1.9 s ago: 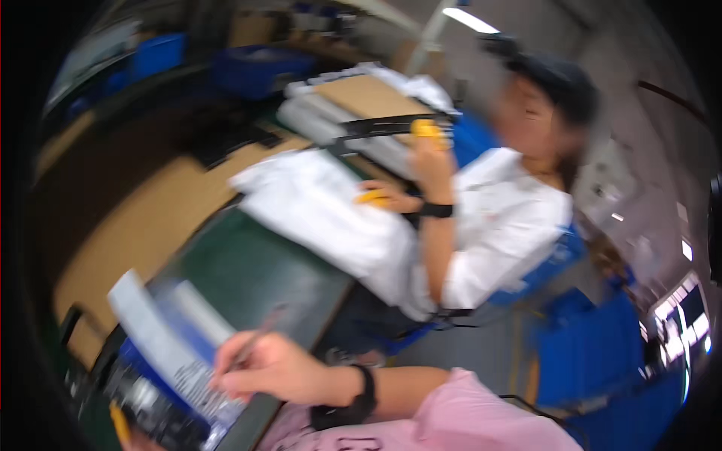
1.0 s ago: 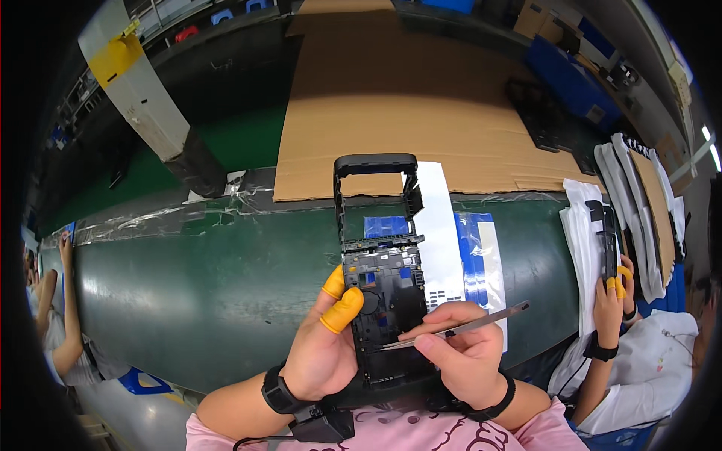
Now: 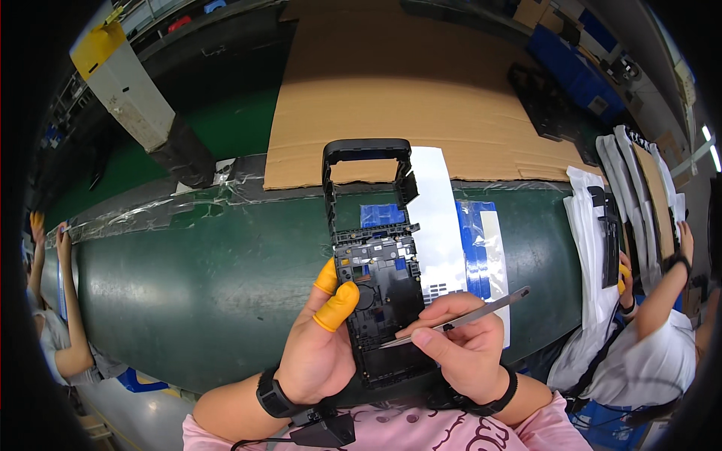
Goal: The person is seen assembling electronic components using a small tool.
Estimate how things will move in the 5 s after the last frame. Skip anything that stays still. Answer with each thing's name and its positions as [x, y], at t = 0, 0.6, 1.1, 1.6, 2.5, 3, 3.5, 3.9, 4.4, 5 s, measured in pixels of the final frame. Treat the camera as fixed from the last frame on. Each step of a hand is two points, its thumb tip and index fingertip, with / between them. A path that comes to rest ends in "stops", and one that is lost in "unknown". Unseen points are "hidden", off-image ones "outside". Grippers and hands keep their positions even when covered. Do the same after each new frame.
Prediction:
metal tweezers: [453, 322] [455, 319] [462, 316] [458, 319] [463, 318] [493, 296] [486, 298] [516, 313] [460, 316] [461, 313]
black plastic device housing: [378, 264] [382, 265] [386, 266] [385, 266] [388, 268] [350, 246] [349, 252] [372, 265] [387, 273] [386, 273]
left hand: [349, 284]/[362, 250] [377, 313]/[361, 244] [387, 340]/[358, 247] [379, 333]/[360, 248] [390, 348]/[364, 250] [340, 302]/[320, 232] [312, 273]/[334, 238] [341, 285]/[355, 249] [353, 298]/[363, 259] unknown
right hand: [422, 335]/[424, 312] [419, 331]/[423, 314] [422, 328]/[426, 316] [424, 332]/[429, 313] [426, 331]/[430, 311] [471, 299]/[474, 290] [457, 303]/[457, 295] [487, 321]/[487, 309] [425, 324]/[424, 309] [427, 323]/[426, 303]

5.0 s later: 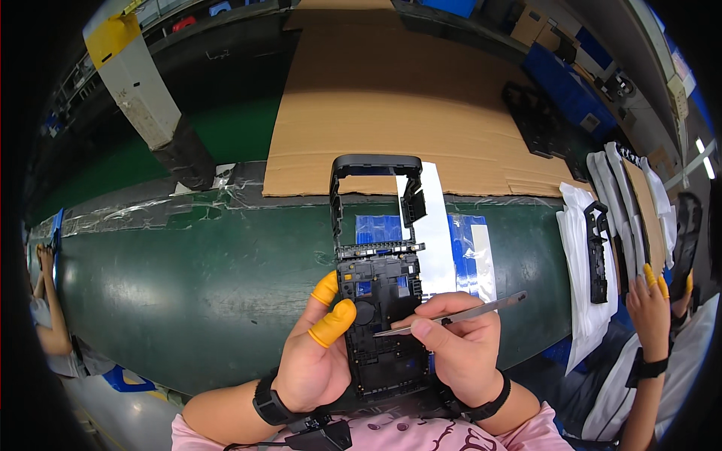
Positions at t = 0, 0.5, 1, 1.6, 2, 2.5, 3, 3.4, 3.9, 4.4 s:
metal tweezers: [451, 319] [449, 317] [494, 307] [556, 337] [554, 345] [540, 356] [532, 353] [550, 347] [474, 315] [479, 309]
black plastic device housing: [528, 122] [528, 122] [528, 122] [528, 122] [528, 122] [528, 122] [509, 111] [518, 151] [282, 206] [330, 239]
right hand: [418, 329]/[417, 310] [414, 327]/[415, 309] [471, 315]/[472, 296] [541, 330]/[547, 322] [539, 333]/[542, 326] [532, 334]/[540, 332] [525, 331]/[534, 329] [537, 332]/[544, 330] [446, 317]/[442, 309] [459, 307]/[460, 300]

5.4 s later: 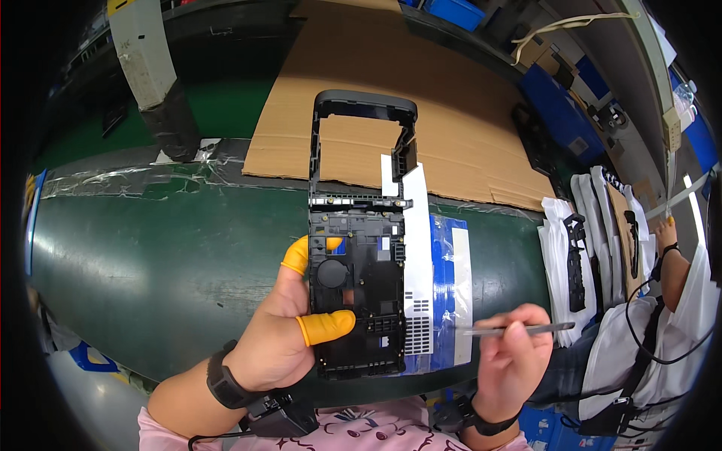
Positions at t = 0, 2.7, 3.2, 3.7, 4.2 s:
metal tweezers: [516, 330] [452, 313] [467, 318] [443, 333] [439, 333]
black plastic device housing: [359, 242] [313, 241] [316, 243] [362, 269] hidden
left hand: [356, 325]/[332, 235] [290, 252]/[296, 219] [296, 258]/[301, 226] [346, 305]/[351, 261] unknown
right hand: [516, 324]/[516, 312] [433, 312]/[430, 301] [441, 319]/[437, 308] [420, 334]/[420, 317] [417, 331]/[414, 315]

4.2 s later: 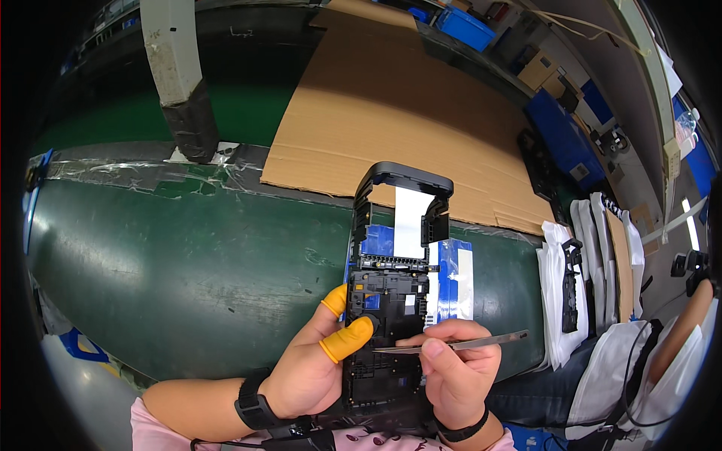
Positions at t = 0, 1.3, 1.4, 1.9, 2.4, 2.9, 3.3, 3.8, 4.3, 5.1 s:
metal tweezers: [451, 346] [452, 346] [453, 346] [452, 345] [511, 323] [512, 323] [550, 282] [543, 178] [510, 171] [494, 320]
black plastic device housing: hidden [394, 296] [395, 296] [398, 297] [408, 307] [258, 95] [280, 50] hidden hidden hidden
black plastic device housing: [536, 165] [536, 165] [536, 165] [536, 165] [536, 165] [536, 165] [536, 165] [537, 162] [521, 176] [333, 246]
right hand: [431, 343]/[429, 329] [434, 343]/[432, 330] [433, 343]/[432, 329] [429, 343]/[428, 328] [513, 319]/[510, 307] [510, 318]/[507, 310] [543, 279]/[537, 269] [554, 189]/[551, 189] [524, 175]/[522, 168] [501, 307]/[475, 307]

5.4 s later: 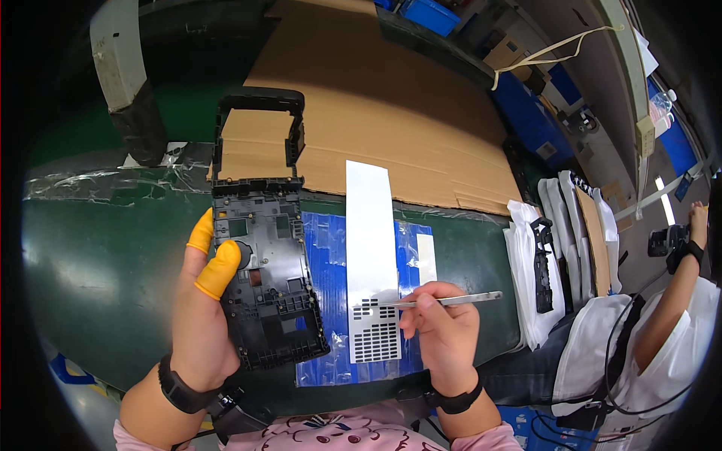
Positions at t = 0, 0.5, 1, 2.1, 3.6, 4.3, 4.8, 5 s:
metal tweezers: [438, 301] [428, 300] [452, 317] [398, 339] [420, 303] [409, 332] [397, 323] [399, 318]
black plastic device housing: [265, 235] [265, 234] [297, 250] [320, 261] [277, 239] [319, 266] [322, 270] [327, 269]
left hand: [230, 242]/[235, 204] [245, 247]/[240, 207] [276, 270]/[276, 223] [304, 300]/[295, 238] [259, 259]/[258, 213] [280, 274]/[304, 243] [296, 287]/[306, 246] [298, 287]/[308, 243]
right hand: [426, 299]/[417, 290] [409, 298]/[406, 290] [426, 317]/[423, 301] [373, 344]/[372, 322] [401, 302]/[397, 291] [385, 332]/[384, 311] [375, 324]/[373, 302] [373, 317]/[371, 299]

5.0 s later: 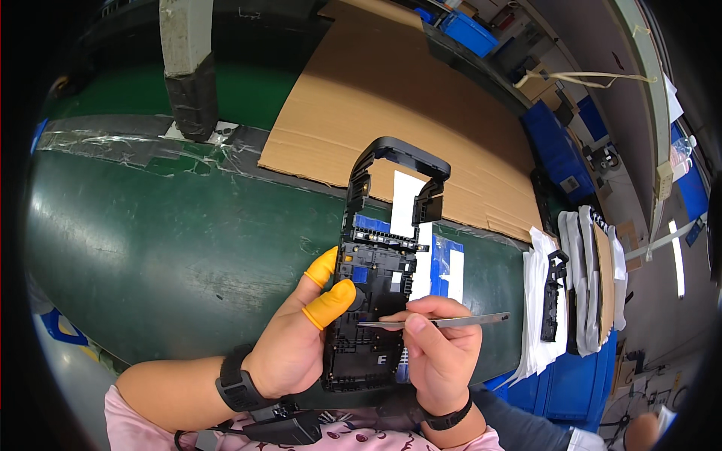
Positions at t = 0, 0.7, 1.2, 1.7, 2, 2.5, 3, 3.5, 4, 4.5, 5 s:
metal tweezers: [434, 324] [430, 324] [430, 322] hidden hidden hidden hidden hidden [476, 251] [477, 238] [473, 236]
black plastic device housing: [377, 271] [368, 270] [371, 271] [374, 278] [324, 164] [227, 74] [293, 54] hidden hidden hidden hidden
left hand: [349, 283]/[357, 244] [345, 283]/[354, 245] [349, 284]/[356, 246] [360, 314]/[356, 240] [313, 151]/[326, 124] [232, 60]/[223, 55] [295, 92]/[310, 64] [283, 206]/[297, 164] [325, 245]/[338, 234] [306, 240]/[319, 231] [309, 244]/[322, 233]
right hand: [411, 320]/[411, 303] [410, 320]/[408, 302] [408, 320]/[408, 302] [548, 447]/[526, 444] [558, 436]/[543, 443] [579, 441]/[573, 446] outside outside [490, 235]/[482, 221] [468, 232]/[464, 222] [464, 233]/[460, 223]

